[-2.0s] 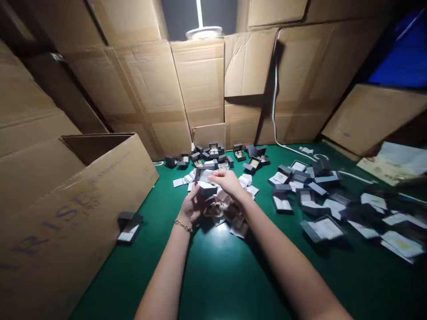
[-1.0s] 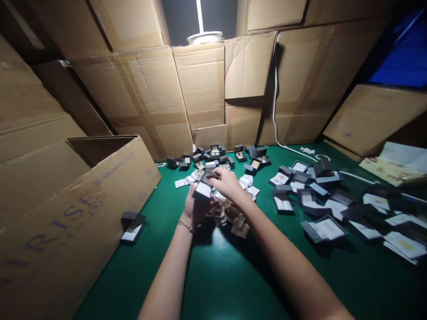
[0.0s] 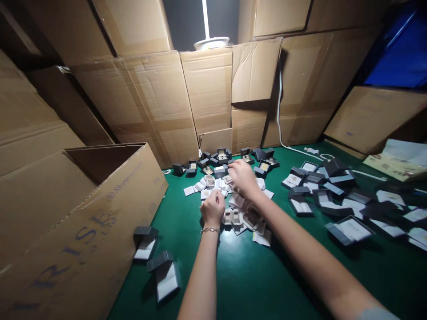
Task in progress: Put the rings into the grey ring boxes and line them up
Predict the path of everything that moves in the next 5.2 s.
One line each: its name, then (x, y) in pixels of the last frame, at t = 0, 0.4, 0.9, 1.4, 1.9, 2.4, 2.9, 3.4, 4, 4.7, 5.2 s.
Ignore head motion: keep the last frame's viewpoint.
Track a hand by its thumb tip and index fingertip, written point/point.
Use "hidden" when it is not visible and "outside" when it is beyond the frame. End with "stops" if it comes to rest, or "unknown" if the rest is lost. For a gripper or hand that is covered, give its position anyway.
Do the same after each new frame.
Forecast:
grey hinged ring box: (262, 169) (260, 167) (219, 192) (208, 194) (214, 192) (222, 192) (248, 198) (247, 199) (246, 197) (241, 201) (241, 203)
white lid liner: hidden hidden hidden hidden (253, 191) (255, 192) (249, 199) (247, 199) (245, 198) (240, 200) hidden
left hand: (216, 193)/(224, 195) (221, 195)/(224, 195) (211, 189)/(220, 185) (201, 192)/(211, 185) (210, 191)/(217, 185) (222, 195)/(218, 183) (250, 207)/(241, 186) (252, 210)/(243, 186) (252, 208)/(245, 186) (248, 209)/(242, 199) (249, 208)/(247, 197)
right hand: (229, 174)/(226, 171) (260, 171)/(257, 168) (231, 205)/(225, 192) (251, 198)/(247, 193) (251, 196)/(251, 197) (259, 189)/(257, 186) (251, 194)/(253, 195) (251, 195)/(252, 195) (249, 194)/(251, 201) (248, 200)/(249, 203) (245, 201)/(244, 193)

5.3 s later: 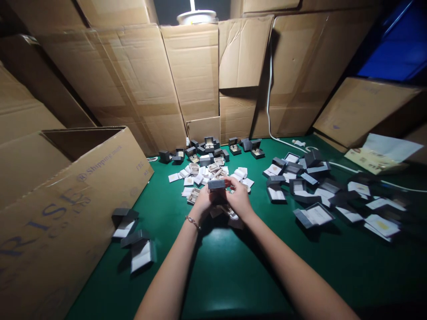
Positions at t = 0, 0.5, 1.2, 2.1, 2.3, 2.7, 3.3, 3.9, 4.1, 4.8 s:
grey hinged ring box: (218, 189) (221, 195) (178, 183) (197, 181) (207, 188) (203, 180) (213, 184) (219, 190) (220, 188) (224, 192)
white lid liner: hidden hidden (179, 181) hidden hidden hidden (231, 173) (220, 186) (220, 184) (223, 188)
left hand: (226, 193)/(225, 183) (230, 197)/(227, 191) (188, 180)/(185, 181) (207, 187)/(207, 183) (217, 195)/(217, 190) (211, 186)/(209, 180) (219, 188)/(217, 178) (223, 195)/(219, 180) (226, 195)/(223, 180) (227, 199)/(227, 187)
right hand: (219, 188)/(219, 181) (221, 192)/(220, 191) (225, 183)/(227, 176) (230, 180)/(227, 175) (225, 181)/(220, 180) (228, 179)/(226, 176) (234, 176)/(230, 171) (225, 182)/(225, 185) (226, 182)/(225, 184) (225, 188)/(223, 184)

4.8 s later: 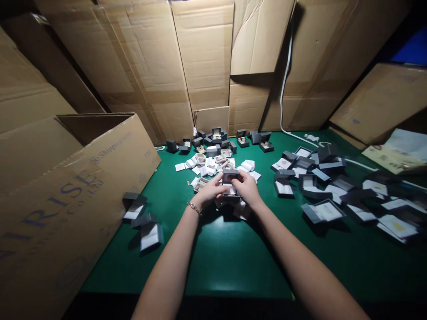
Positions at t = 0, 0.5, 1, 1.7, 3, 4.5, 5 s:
grey hinged ring box: (230, 183) (211, 170) (190, 170) (191, 170) (208, 167) (211, 167) (217, 168)
white lid liner: (230, 179) (209, 164) (186, 166) (186, 166) (203, 161) hidden hidden
left hand: (233, 190)/(234, 178) (214, 173)/(211, 166) (192, 170)/(188, 168) (193, 170)/(188, 167) (203, 166)/(201, 161) (213, 169)/(210, 162) unknown
right hand: (232, 179)/(230, 174) (243, 168)/(237, 166) (223, 186)/(221, 183) (232, 182)/(232, 179) (243, 165)/(232, 170) (225, 181)/(228, 170) (231, 180)/(233, 168)

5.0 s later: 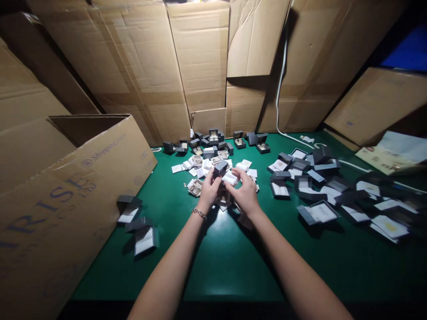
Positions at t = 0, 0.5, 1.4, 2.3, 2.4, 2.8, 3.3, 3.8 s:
grey hinged ring box: (214, 170) (221, 170) (217, 170) (222, 174) stops
right hand: (227, 182)/(230, 170) (226, 183)/(229, 172) (228, 178)/(222, 169) (229, 179)/(227, 176) (230, 178)/(228, 175) (228, 181)/(226, 177) (226, 182)/(224, 180) (227, 178)/(228, 176)

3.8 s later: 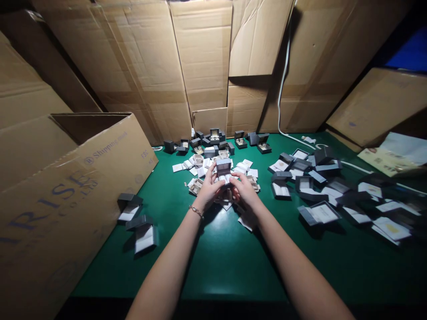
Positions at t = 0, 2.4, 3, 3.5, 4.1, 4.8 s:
grey hinged ring box: (224, 172) (146, 196) stops
grey hinged ring box: (169, 147) (160, 132) (251, 139) (246, 149) (225, 173) (195, 168)
grey hinged ring box: (182, 148) (174, 146) (252, 156) (252, 176) (259, 164) (259, 164)
white lid liner: (223, 166) (145, 192) stops
white ring cushion insert: (225, 179) (148, 197) stops
left hand: (227, 180)/(213, 161) (212, 175)/(216, 175) (204, 170)/(210, 168) (204, 174)/(209, 172) (227, 184)/(221, 167) (193, 171)/(199, 169)
right hand: (228, 178)/(229, 175) (162, 138)/(168, 139) (251, 138)/(250, 142) (244, 152)/(243, 153) (234, 176)/(226, 179) (227, 188)/(225, 189)

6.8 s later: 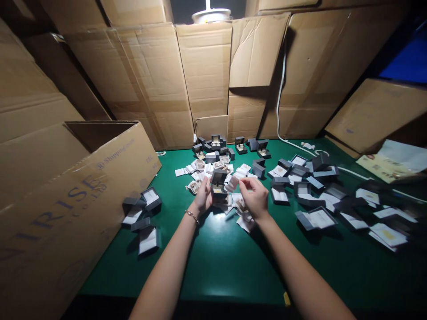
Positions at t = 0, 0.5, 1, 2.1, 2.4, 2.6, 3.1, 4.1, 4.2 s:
grey hinged ring box: (218, 183) (227, 187) (228, 187) (227, 190) (226, 191) (226, 191) (227, 190) (225, 188) (216, 186)
white lid liner: (233, 184) (229, 188) (229, 189) (227, 189) (226, 189) (225, 189) hidden hidden (215, 180)
left hand: (208, 175)/(219, 174) (218, 178)/(229, 178) (221, 179)/(232, 180) (231, 196)/(229, 183) (228, 200)/(229, 187) (227, 200)/(229, 188) (229, 200)/(230, 189) (228, 197)/(228, 185) (221, 192)/(221, 182)
right hand: (241, 182)/(237, 184) (237, 185)/(233, 183) (236, 185)/(233, 183) (234, 190)/(229, 186) (230, 192)/(226, 191) (230, 191)/(227, 191) (229, 192)/(234, 176) (232, 186)/(231, 175) (242, 179)/(240, 173)

